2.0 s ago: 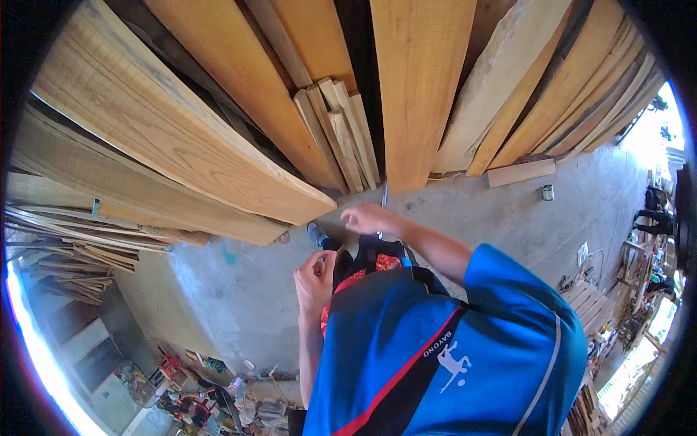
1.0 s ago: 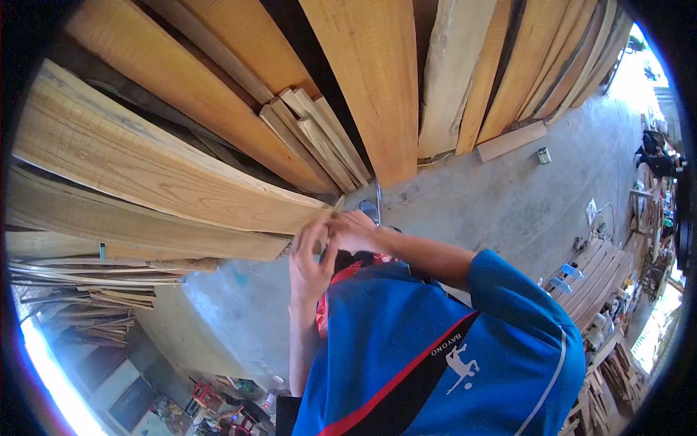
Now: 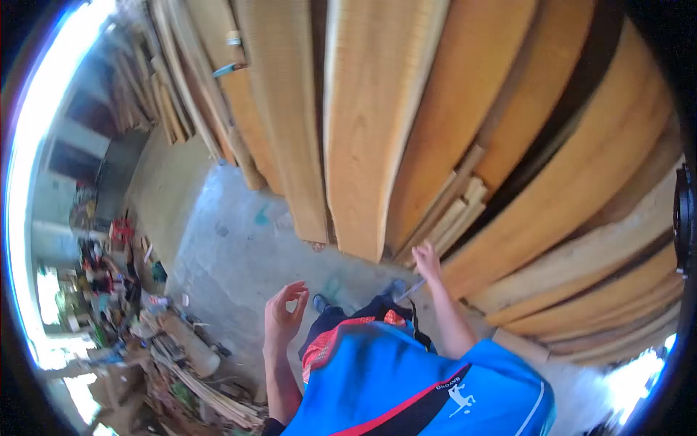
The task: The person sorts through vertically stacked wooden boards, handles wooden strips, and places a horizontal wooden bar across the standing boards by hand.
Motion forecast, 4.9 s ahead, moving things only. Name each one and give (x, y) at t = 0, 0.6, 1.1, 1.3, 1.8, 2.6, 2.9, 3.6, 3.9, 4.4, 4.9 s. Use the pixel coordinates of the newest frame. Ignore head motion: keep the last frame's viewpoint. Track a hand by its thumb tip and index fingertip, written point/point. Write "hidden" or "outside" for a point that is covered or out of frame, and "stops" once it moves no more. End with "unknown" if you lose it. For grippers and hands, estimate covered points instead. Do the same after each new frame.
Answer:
long thin wooden strip: hidden (188, 80) (188, 80) (188, 80) (188, 80) (188, 80) (188, 80) (181, 14) (153, 27) (134, 45) (136, 58)
long thin wooden strip: hidden (200, 78) (200, 78) (200, 78) (200, 78) (200, 78) (200, 78) (194, 13) (164, 24) (145, 41) (146, 54)
left hand: (304, 293)/(302, 284) (190, 312)/(192, 308) (169, 313)/(170, 310) (153, 289)/(154, 287) (142, 219)/(144, 218) (153, 119)/(154, 111) (167, 65)/(163, 54) (170, 51)/(170, 50) (151, 62)/(151, 59) (140, 76)/(140, 76) (141, 76)/(140, 77)
right hand: (414, 247)/(426, 239) (292, 236)/(299, 228) (210, 203)/(216, 193) (197, 190)/(203, 183) (181, 140)/(187, 135) (183, 145)/(192, 141) (176, 155)/(184, 153) (134, 183)/(139, 177) (123, 194)/(128, 188) (127, 182)/(132, 183) (134, 164)/(137, 163)

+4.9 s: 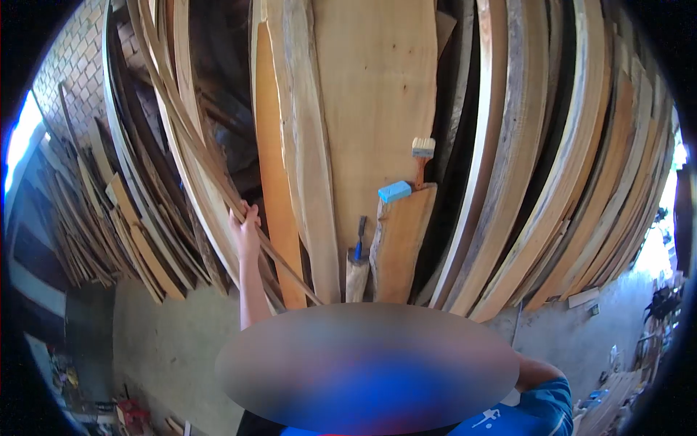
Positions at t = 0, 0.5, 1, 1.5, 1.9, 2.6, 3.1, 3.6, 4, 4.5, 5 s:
long thin wooden strip: (198, 158) (202, 181) (224, 192) (232, 172) (252, 162) (280, 158) (194, 192) (185, 189) (171, 228) (164, 296) (295, 315)
long thin wooden strip: (206, 156) (207, 178) (227, 187) (236, 169) (254, 159) (363, 143) (421, 144) (534, 211) (570, 285) (599, 328) (569, 398)
left hand: (254, 204)/(249, 205) (260, 214)/(256, 215) (284, 220)/(280, 222) (304, 216)/(299, 220) (312, 210)/(309, 216) (350, 237)/(347, 235) (249, 239)/(252, 257) (221, 244)/(220, 261) (233, 279)/(238, 275) (231, 322)/(231, 309) (408, 360)/(391, 340)
right hand: (441, 368)/(439, 363) (450, 354)/(442, 353) (453, 363)/(451, 362) (493, 374)/(482, 374) (485, 334)/(477, 333) (385, 207)/(376, 211) (419, 166)/(417, 214) (509, 243)/(484, 288) (564, 324)/(541, 350) (595, 366)/(586, 375) (574, 396)/(567, 405)

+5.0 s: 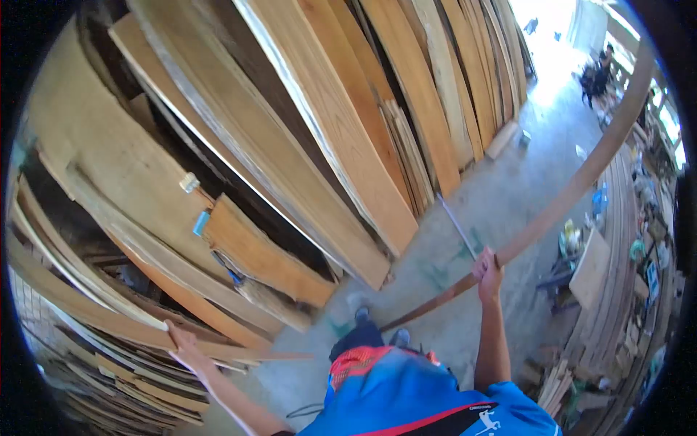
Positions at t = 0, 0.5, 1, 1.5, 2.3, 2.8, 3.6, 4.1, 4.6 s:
long thin wooden strip: (136, 332) (196, 244) (193, 238) (282, 201) (289, 285) (206, 394) outside outside outside
long thin wooden strip: (523, 242) (545, 254) (549, 172) (537, 131) (547, 125) (521, 133) (348, 163) (283, 174) (212, 166)
left hand: (170, 326)/(171, 320) (218, 241)/(223, 246) (211, 228)/(216, 229) (298, 192)/(308, 200) (302, 253)/(331, 274) (210, 366)/(232, 377) outside outside (173, 435)/(186, 434)
right hand: (487, 249)/(488, 264) (532, 243)/(528, 261) (540, 160)/(535, 177) (521, 126)/(524, 139) (533, 121)/(538, 133) (501, 131)/(506, 151) (332, 170)/(350, 188) (268, 184)/(284, 197) (203, 188)/(217, 195)

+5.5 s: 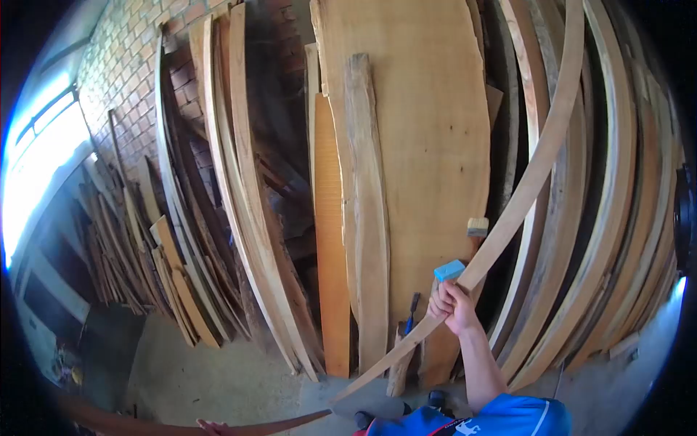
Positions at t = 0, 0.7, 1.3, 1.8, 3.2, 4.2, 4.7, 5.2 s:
long thin wooden strip: (180, 431) (174, 377) (206, 384) (224, 314) (273, 262) (284, 234) (267, 234) (261, 210)
long thin wooden strip: (501, 234) (433, 316) (419, 303) (433, 315) (388, 236) (401, 223) (396, 209) (389, 189)
left hand: (198, 422)/(214, 429) (192, 367)/(205, 381) (217, 372)/(228, 388) (241, 315)/(250, 329) (293, 269)/(297, 287) (307, 265)/(304, 284) (303, 280)/(301, 299) (301, 273)/(301, 289)
right hand: (451, 280)/(454, 301) (398, 324)/(401, 344) (388, 317)/(403, 326) (397, 325)/(407, 339) (369, 237)/(376, 257) (388, 245)/(387, 263) (379, 240)/(382, 257) (376, 234)/(378, 247)

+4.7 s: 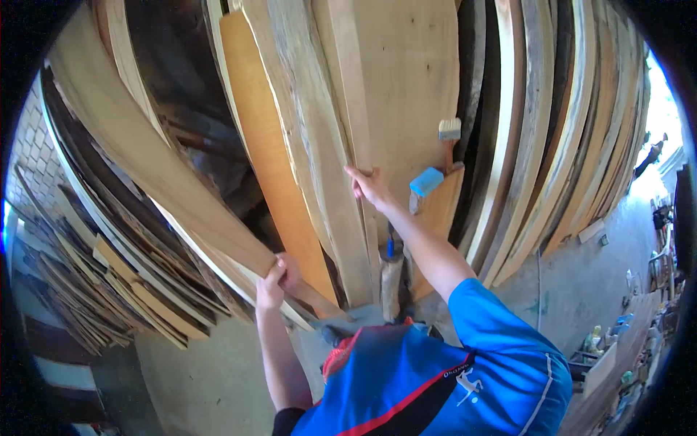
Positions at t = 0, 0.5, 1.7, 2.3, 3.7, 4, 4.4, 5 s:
long thin wooden strip: (207, 218) (182, 187) (243, 165) (263, 153) (263, 54) (264, 54) (270, 76) (270, 76)
long thin wooden strip: (357, 125) (341, 100) (349, 146) (349, 146) (329, 50) (331, 53) (331, 59) (343, 78)
left hand: (280, 260)/(285, 282) (272, 250)/(279, 268) (255, 165)/(272, 186) (270, 156)/(288, 177) (285, 126)/(300, 146) (289, 125)/(299, 143) (296, 172)/(278, 172) (299, 300)/(300, 299)
right hand: (346, 168)/(355, 187) (338, 161)/(345, 176) (336, 158)/(343, 174) (336, 157)/(344, 171) (339, 156)/(344, 170) (337, 158)/(343, 170) (336, 155)/(342, 169) (352, 175)/(372, 160)

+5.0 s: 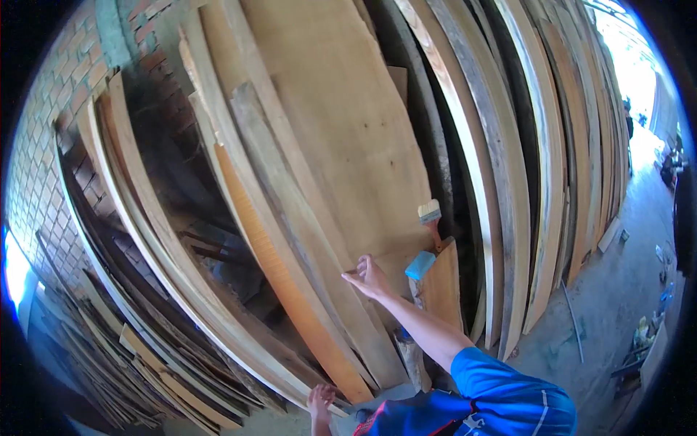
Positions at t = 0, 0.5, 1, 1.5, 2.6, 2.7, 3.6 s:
left hand: (318, 387)/(321, 386) (324, 423)/(321, 420) (365, 401)/(367, 400) unknown
right hand: (344, 277)/(362, 260) (442, 351)/(450, 335) (451, 413)/(458, 396) (539, 410)/(542, 400) (646, 328)/(642, 331) (646, 323)/(642, 327) (665, 254)/(664, 257)

